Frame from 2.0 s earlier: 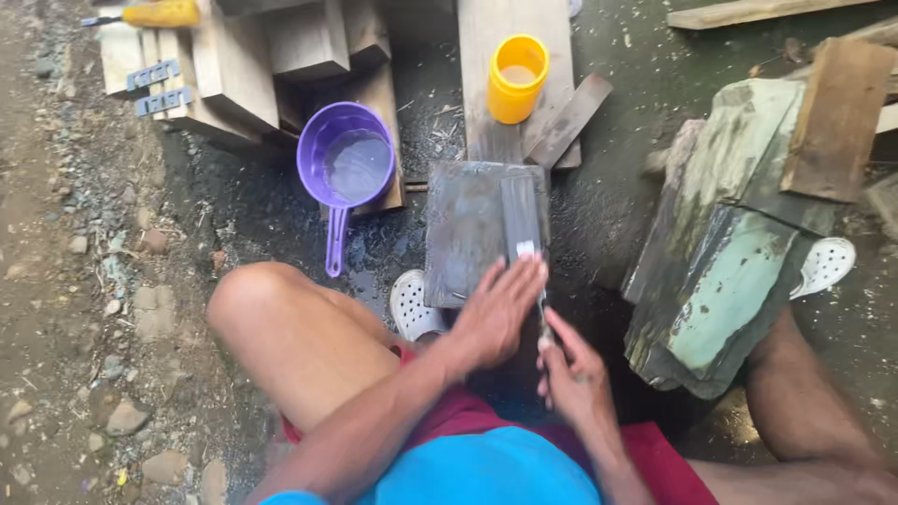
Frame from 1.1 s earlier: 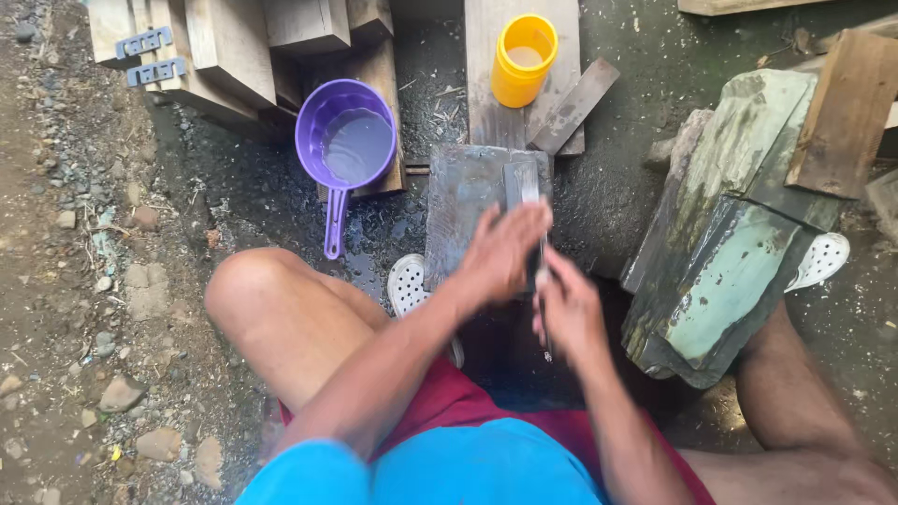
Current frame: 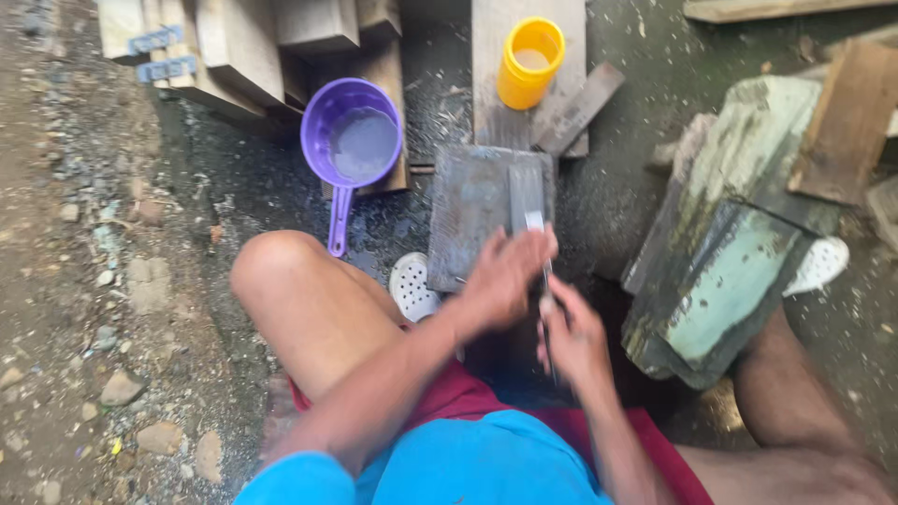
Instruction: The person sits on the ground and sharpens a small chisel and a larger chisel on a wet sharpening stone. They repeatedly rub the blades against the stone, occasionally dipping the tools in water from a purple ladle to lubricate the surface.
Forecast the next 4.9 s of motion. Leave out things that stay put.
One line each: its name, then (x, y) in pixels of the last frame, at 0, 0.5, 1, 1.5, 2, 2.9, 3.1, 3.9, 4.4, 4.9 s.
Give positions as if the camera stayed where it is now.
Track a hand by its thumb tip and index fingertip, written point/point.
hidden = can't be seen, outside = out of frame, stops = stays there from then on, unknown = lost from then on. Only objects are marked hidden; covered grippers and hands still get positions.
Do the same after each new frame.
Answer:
dark-handled steel chisel: (547, 297) (552, 220) (574, 299) (560, 270) (579, 320) (620, 320) (625, 340) (729, 370) (750, 326) (701, 406)
left hand: (523, 284)/(549, 233) (535, 216)/(557, 167) (350, 134)/(347, 134) (468, 135)/(481, 137) (580, 255)/(584, 185) (611, 314)/(627, 299) (618, 343)/(634, 331) (719, 337)/(741, 286) (728, 350)/(742, 291) (697, 424)/(706, 351)
right hand: (544, 297)/(545, 268) (553, 237)/(554, 212) (575, 319)/(578, 291) (565, 284)/(562, 258) (576, 351)/(592, 309) (560, 336)/(596, 328) (612, 342)/(634, 315) (698, 412)/(729, 385) (713, 376)/(725, 349) (700, 425)/(708, 395)

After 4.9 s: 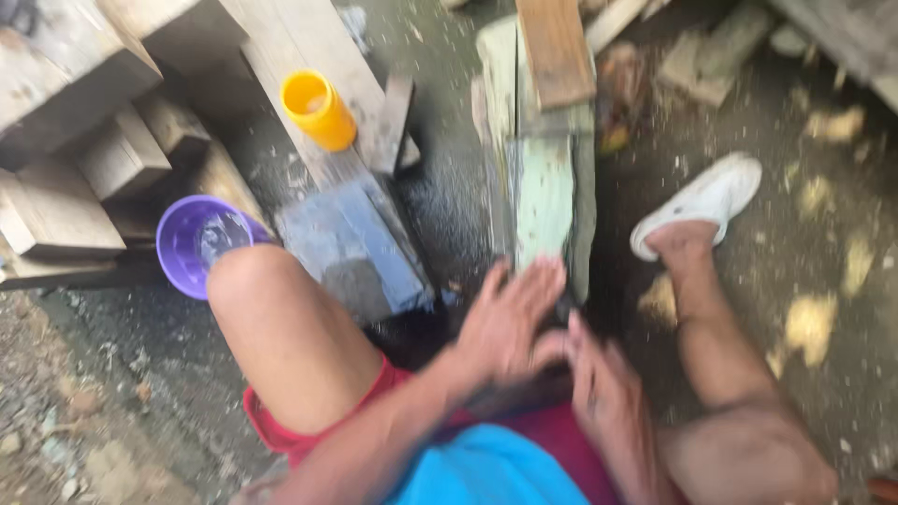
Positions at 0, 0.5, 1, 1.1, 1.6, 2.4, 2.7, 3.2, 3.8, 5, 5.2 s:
dark-handled steel chisel: (570, 314) (563, 275) (571, 202) (587, 194) (603, 251) (572, 356) (568, 361) (565, 383) (574, 235) (556, 314) (581, 201)
left hand: (572, 334)/(557, 259) (564, 290)/(551, 220) (576, 238)/(560, 169) (589, 224)/(572, 153) (600, 139)/(583, 61) (565, 302)/(561, 241) (576, 303)/(570, 242) (561, 318)/(557, 260) (579, 187)/(571, 149) (574, 328)/(555, 248) (598, 228)/(572, 163)
right hand: (574, 333)/(568, 301) (575, 296)/(568, 264) (581, 250)/(572, 235) (587, 246)/(580, 243) (589, 261)/(605, 209) (579, 315)/(560, 293) (582, 323)/(565, 299) (575, 342)/(557, 318) (582, 226)/(566, 211) (575, 338)/(571, 302) (586, 256)/(582, 232)

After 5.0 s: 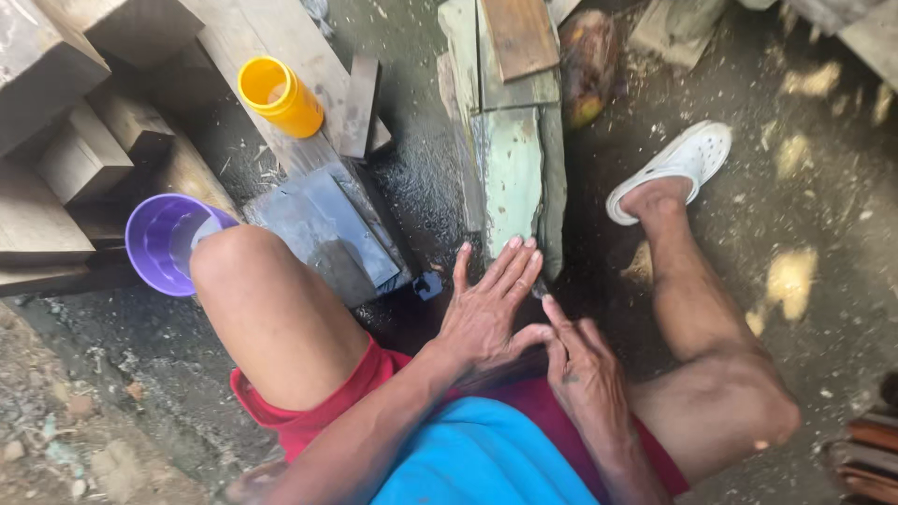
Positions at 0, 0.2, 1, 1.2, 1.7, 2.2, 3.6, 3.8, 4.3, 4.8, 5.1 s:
dark-handled steel chisel: (542, 295) (562, 180) (565, 198) (593, 267) (564, 252) (551, 329) (548, 282) (563, 181) (580, 173) (561, 273) (551, 356)
left hand: (558, 308)/(539, 229) (579, 206)/(552, 141) (577, 214)/(557, 150) (572, 168)/(554, 90) (559, 223)/(554, 172) (550, 277)/(543, 216) (554, 283)/(542, 218) (562, 198)/(552, 144) (584, 161)/(570, 104) (554, 241)/(548, 184) (547, 294)/(544, 243)
right hand: (562, 318)/(556, 282) (570, 236)/(565, 211) (574, 246)/(574, 209) (575, 276)/(587, 226) (571, 254)/(561, 221) (553, 298)/(542, 267) (564, 299)/(556, 268) (572, 230)/(568, 203) (578, 212)/(586, 177) (566, 270)/(557, 238) (557, 329)/(550, 291)

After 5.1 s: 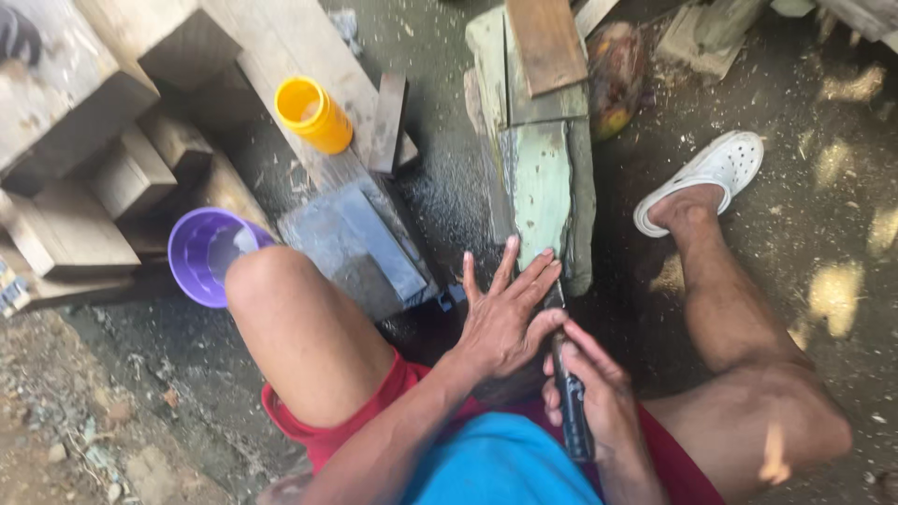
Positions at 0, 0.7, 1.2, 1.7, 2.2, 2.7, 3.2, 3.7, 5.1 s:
dark-handled steel chisel: (565, 358) (560, 303) (589, 273) (578, 249) (571, 285) (583, 300) (570, 300) (559, 357) (577, 288)
left hand: (561, 296)/(558, 247) (554, 263)/(554, 222) (554, 160)/(545, 108) (574, 264)/(563, 213) (571, 293)/(561, 242) (555, 237)/(548, 170) (567, 266)/(561, 212) (562, 295)/(553, 237) (575, 299)/(559, 245)
right hand: (572, 331)/(564, 296) (566, 292)/(558, 265) (590, 266)/(589, 233) (580, 290)/(579, 257) (576, 316)/(574, 287) (578, 309)/(582, 268) (579, 292)/(564, 267) (574, 323)/(560, 294) (582, 330)/(579, 296)

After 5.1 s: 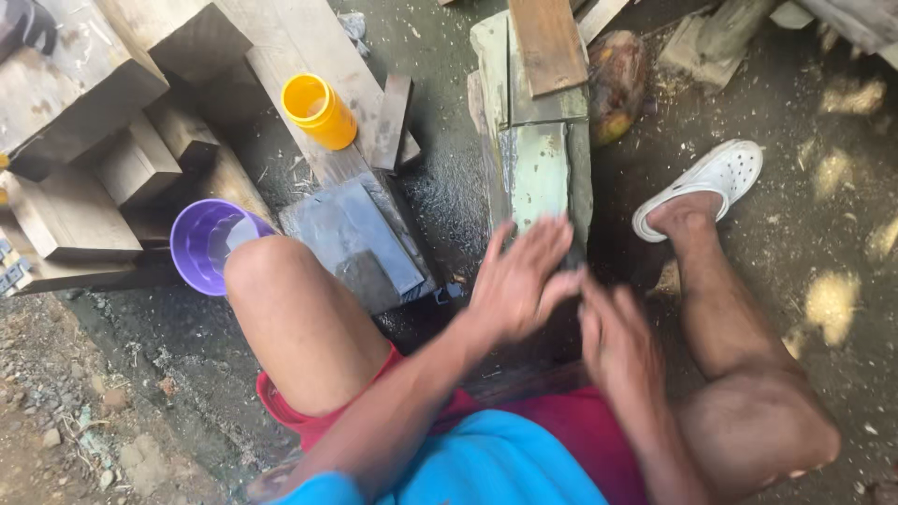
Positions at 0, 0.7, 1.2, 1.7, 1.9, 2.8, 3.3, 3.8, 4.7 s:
dark-handled steel chisel: (578, 269) (577, 319) (575, 278) (578, 247) (607, 261) (585, 188) (618, 238) (592, 251) (597, 236)
left hand: (575, 280)/(561, 227) (559, 279)/(554, 217) (561, 221)/(564, 188) (569, 217)/(572, 174) (545, 198)/(540, 142) (581, 212)/(568, 159) (577, 150)/(566, 86) (587, 207)/(581, 158) (579, 161)/(567, 102)
right hand: (582, 312)/(580, 277) (580, 298)/(570, 262) (580, 251)/(571, 219) (583, 240)/(573, 211) (605, 258)/(607, 221) (587, 240)/(582, 219) (601, 242)/(613, 199) (598, 234)/(582, 207) (594, 223)/(588, 194)

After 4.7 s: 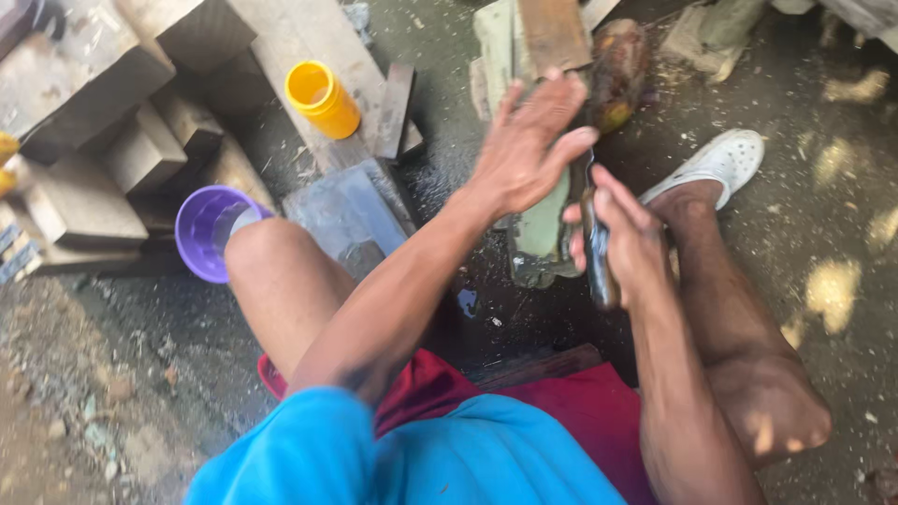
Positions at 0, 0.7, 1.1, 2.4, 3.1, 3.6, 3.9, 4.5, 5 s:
dark-handled steel chisel: (593, 217) (573, 291) (575, 276) (447, 312) (375, 325) (432, 286) (407, 277) (391, 259) (431, 289)
left hand: (577, 141)/(566, 87) (578, 296)/(565, 237) (583, 287)/(567, 226) (406, 265)/(408, 247) (338, 259)/(323, 223) (263, 242)/(265, 246) (259, 231)/(272, 231) (365, 264)/(371, 219) (392, 222)/(396, 199)
right hand: (591, 204)/(585, 178) (577, 311)/(576, 282) (587, 294)/(587, 259) (495, 335)/(477, 305) (411, 317)/(375, 302) (445, 302)/(427, 276) (406, 268)/(398, 253) (390, 248)/(389, 234) (453, 319)/(444, 270)

